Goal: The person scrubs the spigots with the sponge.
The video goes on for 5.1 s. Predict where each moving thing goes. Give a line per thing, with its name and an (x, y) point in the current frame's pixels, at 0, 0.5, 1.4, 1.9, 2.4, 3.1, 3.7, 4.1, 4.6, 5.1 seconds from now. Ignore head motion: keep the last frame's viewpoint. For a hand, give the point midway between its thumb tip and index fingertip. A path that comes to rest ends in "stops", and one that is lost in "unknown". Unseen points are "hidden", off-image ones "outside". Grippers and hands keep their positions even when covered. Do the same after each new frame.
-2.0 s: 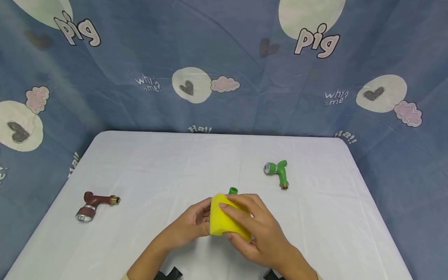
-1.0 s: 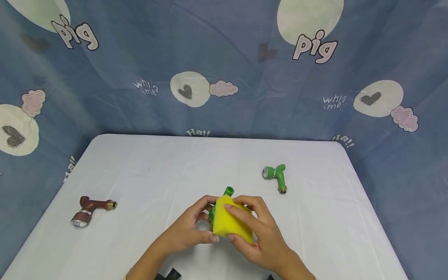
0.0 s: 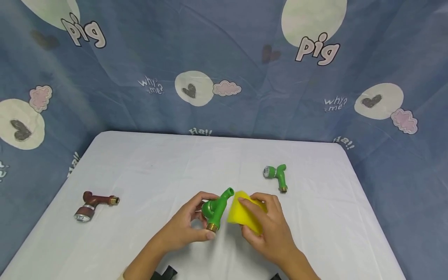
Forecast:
yellow sponge: (244, 212) (233, 216) (246, 203) (257, 198) (231, 220) (257, 201) (229, 223) (244, 208) (264, 198) (261, 197)
green spigot: (216, 210) (219, 200) (224, 212) (226, 209) (216, 216) (229, 220) (215, 209) (226, 218) (233, 220) (236, 215)
left hand: (211, 213) (215, 210) (216, 217) (217, 215) (219, 223) (217, 224) (218, 217) (219, 221) (222, 223) (225, 223)
right hand: (237, 211) (224, 217) (236, 204) (245, 198) (219, 220) (246, 202) (218, 224) (232, 210) (249, 200) (248, 198)

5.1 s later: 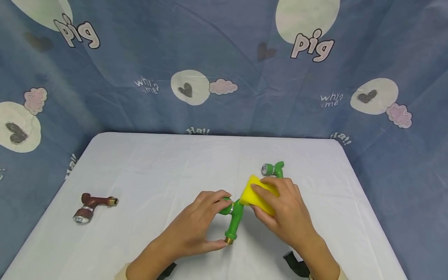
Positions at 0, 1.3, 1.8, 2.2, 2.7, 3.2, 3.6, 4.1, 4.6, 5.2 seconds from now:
yellow sponge: (258, 194) (257, 198) (237, 215) (243, 220) (240, 224) (241, 212) (243, 205) (250, 210) (250, 205) (240, 208)
green spigot: (234, 212) (227, 206) (222, 201) (226, 199) (231, 201) (224, 198) (224, 205) (225, 202) (221, 205) (217, 203)
left hand: (223, 221) (217, 212) (218, 208) (219, 209) (223, 209) (223, 206) (219, 209) (215, 204) (210, 203) (208, 198)
right hand: (246, 196) (246, 202) (228, 216) (231, 218) (230, 221) (233, 210) (235, 205) (243, 212) (242, 209) (231, 215)

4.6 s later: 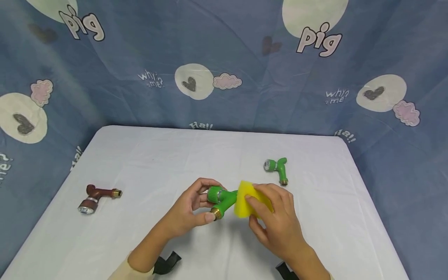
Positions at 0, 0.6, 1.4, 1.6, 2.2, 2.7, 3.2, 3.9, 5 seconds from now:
yellow sponge: (252, 201) (242, 203) (244, 205) (237, 210) (246, 202) (264, 194) (254, 199) (250, 198) (268, 190)
green spigot: (223, 200) (219, 197) (226, 194) (228, 197) (230, 198) (227, 195) (231, 203) (231, 200) (243, 204)
left hand: (212, 198) (211, 193) (216, 194) (220, 196) (219, 198) (218, 198) (225, 205) (226, 206) (228, 213)
right hand: (244, 204) (233, 210) (237, 209) (232, 213) (239, 206) (254, 198) (244, 203) (239, 202) (257, 191)

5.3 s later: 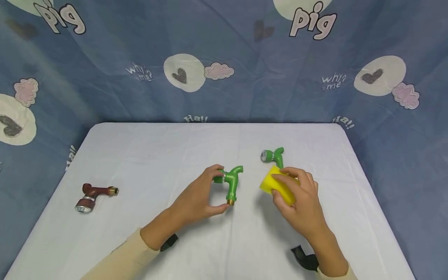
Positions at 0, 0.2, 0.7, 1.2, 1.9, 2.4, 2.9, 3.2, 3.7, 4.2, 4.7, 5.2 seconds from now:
yellow sponge: (277, 185) (280, 187) (287, 190) (285, 189) (275, 189) (277, 191) (275, 191) (256, 195) (223, 204) (239, 191) (226, 205) (244, 191)
green spigot: (230, 180) (234, 167) (250, 159) (245, 158) stops
brown spigot: (92, 195) (92, 195) (92, 195) (92, 195) (92, 195) (104, 190) (144, 185) (180, 183) (202, 198) (210, 205) (203, 201) (211, 203)
left hand: (220, 188) (225, 173) (240, 163) (230, 159) (91, 190) (102, 190) (135, 188) (172, 184) (201, 197) (203, 202) (204, 197) (202, 196)

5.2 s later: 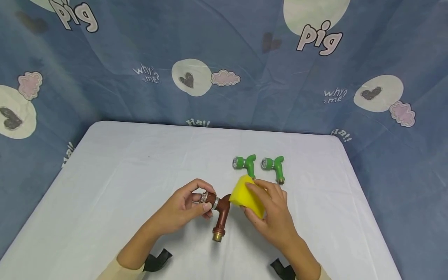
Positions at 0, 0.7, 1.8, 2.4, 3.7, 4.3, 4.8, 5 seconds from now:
yellow sponge: (247, 196) (239, 200) (254, 199) (244, 203) (230, 217) (245, 205) (243, 213) (248, 208)
brown spigot: (219, 207) (220, 210) (213, 202) (213, 209) (218, 190) (223, 190) (221, 188) (227, 190)
left hand: (206, 199) (209, 200) (205, 189) (210, 196) (202, 174) (209, 181) (205, 184) (209, 186)
right hand: (237, 197) (229, 200) (242, 197) (232, 203) (223, 215) (237, 200) (234, 208) (237, 204)

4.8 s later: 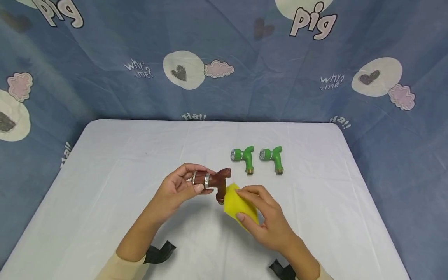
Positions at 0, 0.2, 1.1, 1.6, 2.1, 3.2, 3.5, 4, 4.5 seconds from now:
yellow sponge: (240, 205) (244, 201) (243, 203) (256, 191) (240, 200) (242, 192) (245, 189) (243, 191) (243, 195)
brown spigot: (215, 181) (221, 183) (221, 194) (215, 187) (219, 196) (221, 197) (223, 195) (223, 199) (223, 200)
left hand: (200, 178) (205, 180) (212, 182) (207, 184) (214, 195) (212, 196) (212, 194) (212, 197) (214, 198)
right hand: (230, 201) (233, 197) (231, 196) (245, 189) (229, 200) (231, 194) (235, 189) (234, 195) (234, 199)

